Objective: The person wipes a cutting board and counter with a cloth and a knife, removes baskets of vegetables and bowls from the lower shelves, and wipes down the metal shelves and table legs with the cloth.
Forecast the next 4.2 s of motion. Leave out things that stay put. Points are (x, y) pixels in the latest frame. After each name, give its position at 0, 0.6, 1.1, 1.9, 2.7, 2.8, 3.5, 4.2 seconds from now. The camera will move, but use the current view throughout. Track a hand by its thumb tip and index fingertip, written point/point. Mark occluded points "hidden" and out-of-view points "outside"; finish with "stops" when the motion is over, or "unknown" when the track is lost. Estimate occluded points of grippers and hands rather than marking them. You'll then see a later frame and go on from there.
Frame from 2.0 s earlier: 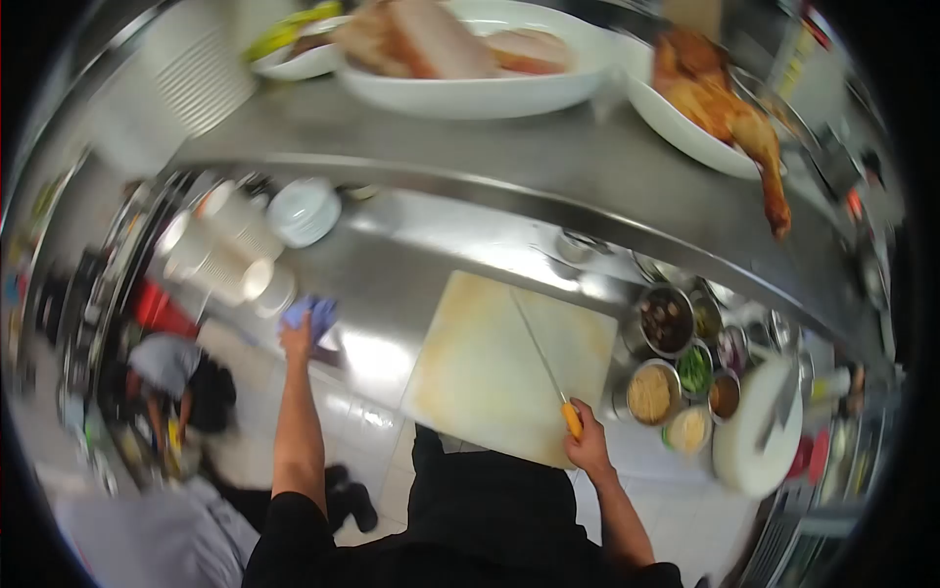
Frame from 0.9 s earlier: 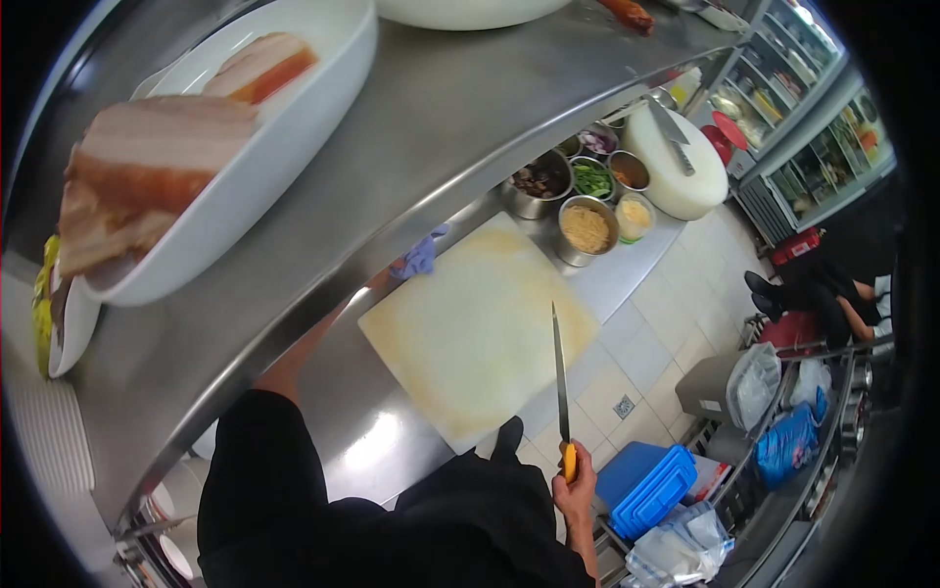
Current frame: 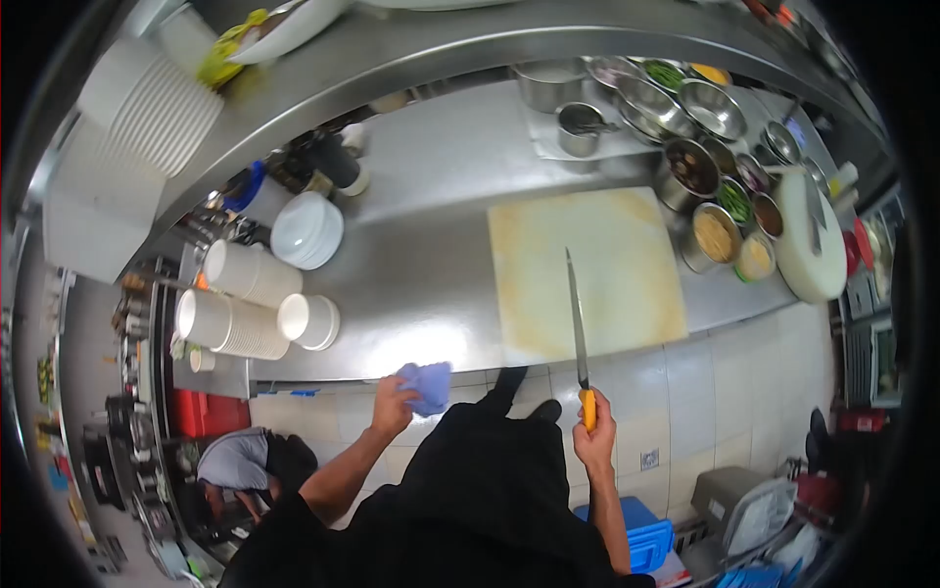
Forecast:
blue-purple cleaning cloth: (426, 387) (422, 335) (417, 322) (409, 301) (516, 449) (561, 475) (576, 468) (470, 279)
long knife with yellow handle: (580, 344) (564, 326) (583, 345) (562, 391) (580, 452) (573, 455) (543, 559) (602, 388)
left hand: (404, 401)/(419, 388) (434, 317)/(399, 300) (454, 140)/(437, 139) (403, 284)/(392, 265) (509, 449)/(515, 439) (550, 482)/(560, 472) (561, 459)/(562, 455) (482, 259)/(482, 235)
right hand: (585, 420)/(592, 386) (565, 409)/(574, 372) (543, 417)/(570, 390) (529, 463)/(550, 435) (549, 502)/(568, 497) (549, 509)/(567, 504) (502, 587)/outside (554, 443)/(570, 435)

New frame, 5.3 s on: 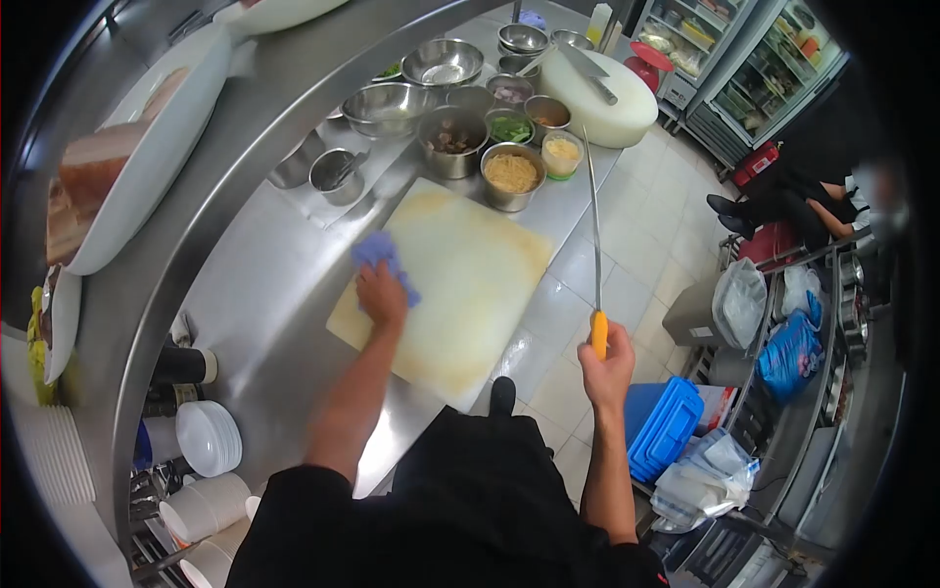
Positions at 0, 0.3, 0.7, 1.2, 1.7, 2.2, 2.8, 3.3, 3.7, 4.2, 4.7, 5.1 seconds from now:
blue-purple cleaning cloth: (382, 265) (547, 359) (426, 244) (339, 442) (347, 467) (341, 486) (341, 491) (342, 484) (344, 469) (345, 464) (344, 478) (361, 478)
long knife with yellow handle: (598, 254) (621, 273) (617, 330) (509, 314) (480, 345) (490, 278) (468, 279) (484, 318) (485, 328) (527, 289) (541, 291) (523, 245)
left hand: (393, 272)/(380, 257) (540, 344)/(536, 328) (440, 248)/(429, 244) (313, 428)/(323, 420) (317, 460)/(320, 448) (310, 482)/(311, 469) (314, 491)/(310, 478) (316, 481)/(314, 467) (317, 463)/(316, 450) (316, 460)/(314, 446) (318, 475)/(316, 462) (336, 480)/(331, 465)
right hand: (586, 341)/(594, 323) (605, 356)/(614, 341) (615, 368)/(606, 372) (527, 320)/(540, 327) (502, 345)/(519, 346) (506, 278)/(522, 286) (479, 278)/(498, 280) (496, 307)/(517, 308) (501, 317)/(520, 321) (544, 294)/(551, 302) (555, 310)/(567, 318) (533, 252)/(548, 264)

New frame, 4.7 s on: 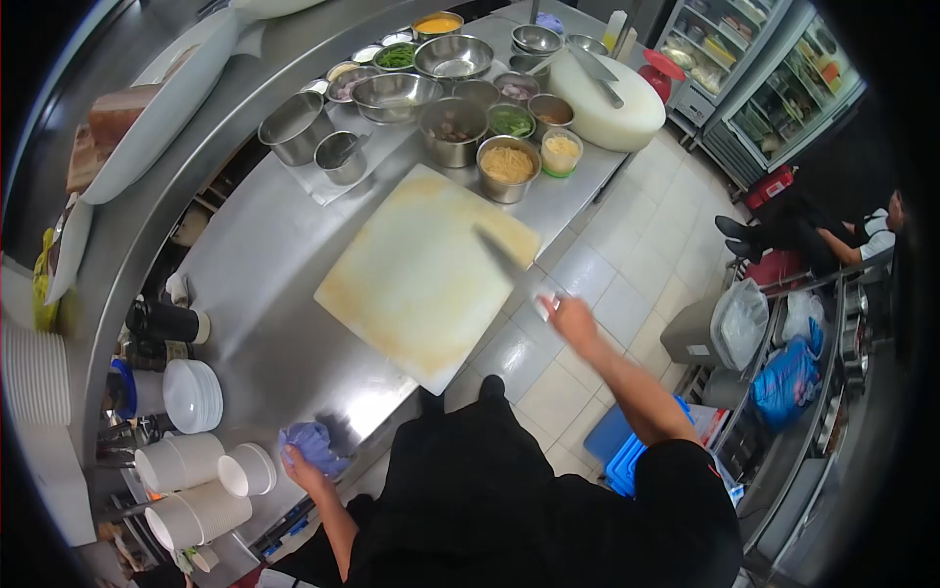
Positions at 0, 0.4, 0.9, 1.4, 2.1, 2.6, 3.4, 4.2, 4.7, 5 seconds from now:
blue-purple cleaning cloth: (311, 447) (328, 449) (325, 465) (497, 494) (585, 491) (573, 490) (602, 486) (513, 515) (462, 540) (481, 544)
long knife with yellow handle: (526, 282) (511, 234) (461, 239) (471, 285) (407, 284) (420, 311) (348, 289) (469, 260) (483, 350) (463, 400)
left hand: (286, 440)/(287, 427) (302, 446)/(300, 433) (297, 469)/(295, 456) (470, 503)/(470, 492) (558, 492)/(566, 488) (548, 498)/(556, 490) (583, 497)/(585, 491) (492, 513)/(498, 510) (435, 536)/(444, 532) (452, 545)/(457, 536)
right hand: (537, 302)/(550, 313) (519, 241)/(535, 256) (477, 245)/(496, 246) (476, 268)/(490, 259) (412, 265)/(428, 255) (419, 298)/(428, 282) (361, 293)/(366, 269) (488, 266)/(507, 257) (492, 361)/(514, 349) (469, 408)/(492, 399)

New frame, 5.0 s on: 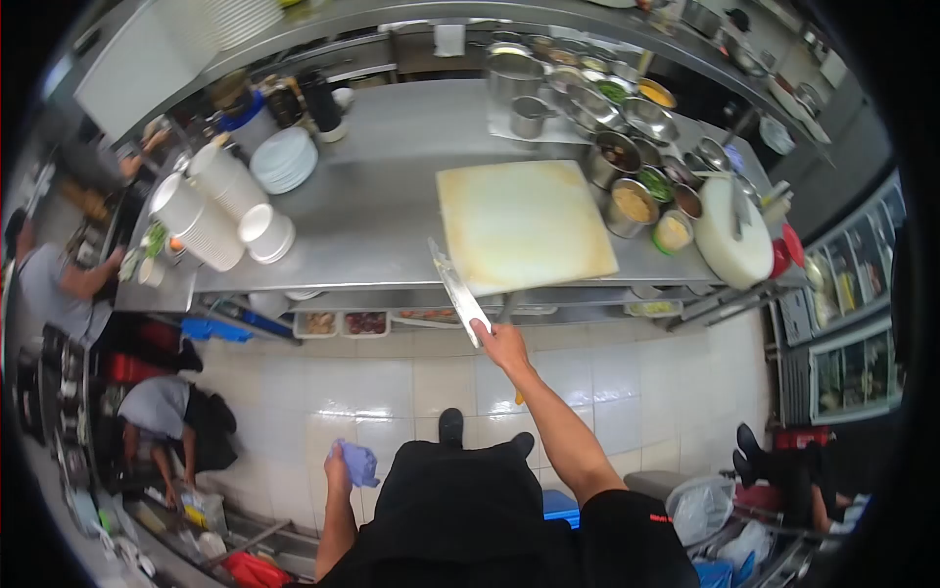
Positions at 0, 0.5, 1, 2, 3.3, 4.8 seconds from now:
blue-purple cleaning cloth: (357, 463) (470, 235) (483, 252) hidden (404, 261) (616, 378)
long knife with yellow handle: (473, 316) (590, 408) (604, 437) (666, 516) (623, 483) (625, 381)
left hand: (336, 439)/(347, 438) (478, 251)/(467, 236) (498, 299)/(506, 265) (475, 434)/(475, 421) (420, 250)/(409, 245) (623, 395)/(621, 377)
right hand: (474, 321)/(491, 339) (586, 436)/(592, 456) (600, 451)/(589, 470) (659, 517)/(661, 518) (605, 493)/(609, 495) (610, 429)/(624, 411)

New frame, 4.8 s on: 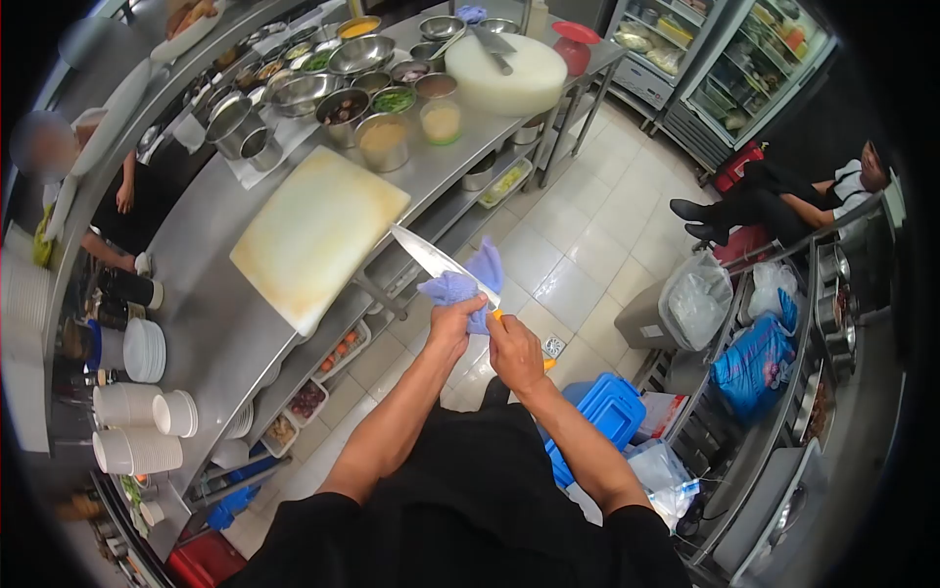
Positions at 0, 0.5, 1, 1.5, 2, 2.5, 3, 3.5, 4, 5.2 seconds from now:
blue-purple cleaning cloth: (466, 285) (356, 237) (429, 274) (362, 280) (211, 317) (345, 465) (384, 435) (428, 400) (331, 433) (164, 324)
long knife with yellow handle: (468, 284) (541, 307) (451, 276) (394, 233) (330, 231) (234, 143) (124, 185) hidden hidden hidden
left hand: (484, 293)/(472, 279) (382, 232)/(375, 225) (449, 263)/(431, 253) (359, 265)/(357, 256) (204, 308)/(202, 306) (338, 465)/(341, 470) (454, 394)/(463, 392) (417, 383)/(418, 387) (325, 424)/(316, 437) (165, 404)/(157, 420)
right hand: (497, 332)/(491, 309) (572, 352)/(570, 331) (484, 306)/(478, 297) (434, 260)/(422, 243) (381, 225)/(356, 212) (254, 125)/(253, 134) (119, 170)/(116, 189) (64, 183)/(56, 207) (225, 217)/(234, 235) (166, 334)/(156, 323)

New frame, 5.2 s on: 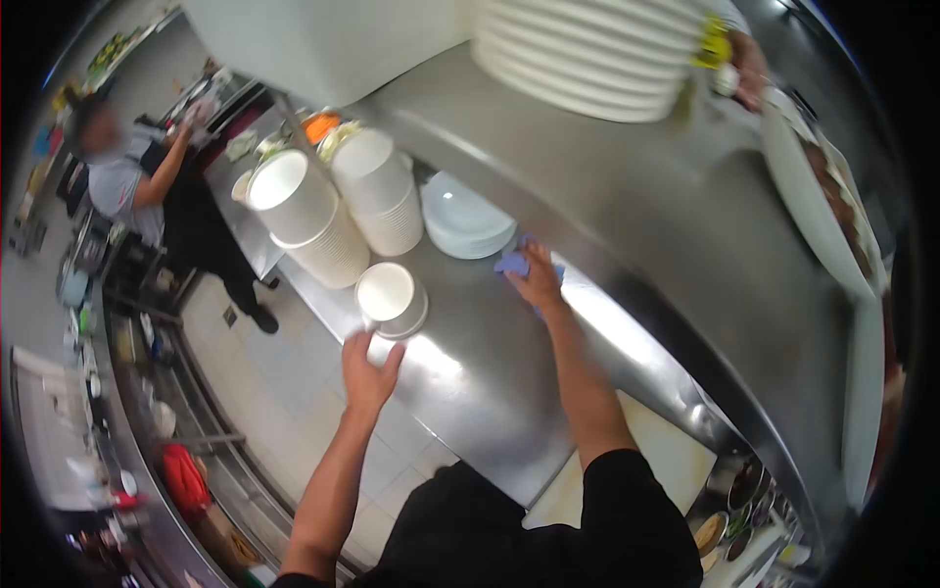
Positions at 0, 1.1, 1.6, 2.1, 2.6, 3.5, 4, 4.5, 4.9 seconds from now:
blue-purple cleaning cloth: (521, 263) (424, 376) (497, 505) (530, 477) (545, 391) (511, 445) (494, 468) (469, 394) (459, 407)
short stack of white paper bowls: (391, 298) (334, 323) (404, 280) stops
left hand: (404, 344)/(373, 319) (296, 330)/(313, 306) (402, 315)/(385, 262) (344, 512)/(335, 501) (370, 576)/(371, 575) (279, 528)/(281, 526) (283, 484)/(283, 480) (254, 441)/(260, 449) (256, 355)/(268, 331)
right hand: (508, 271)/(520, 242) (409, 404)/(421, 373) (483, 517)/(504, 502) (531, 467)/(555, 442) (522, 393)/(549, 381) (443, 540)/(459, 531) (485, 457)/(509, 452) (447, 392)/(477, 384) (442, 402)/(468, 396)

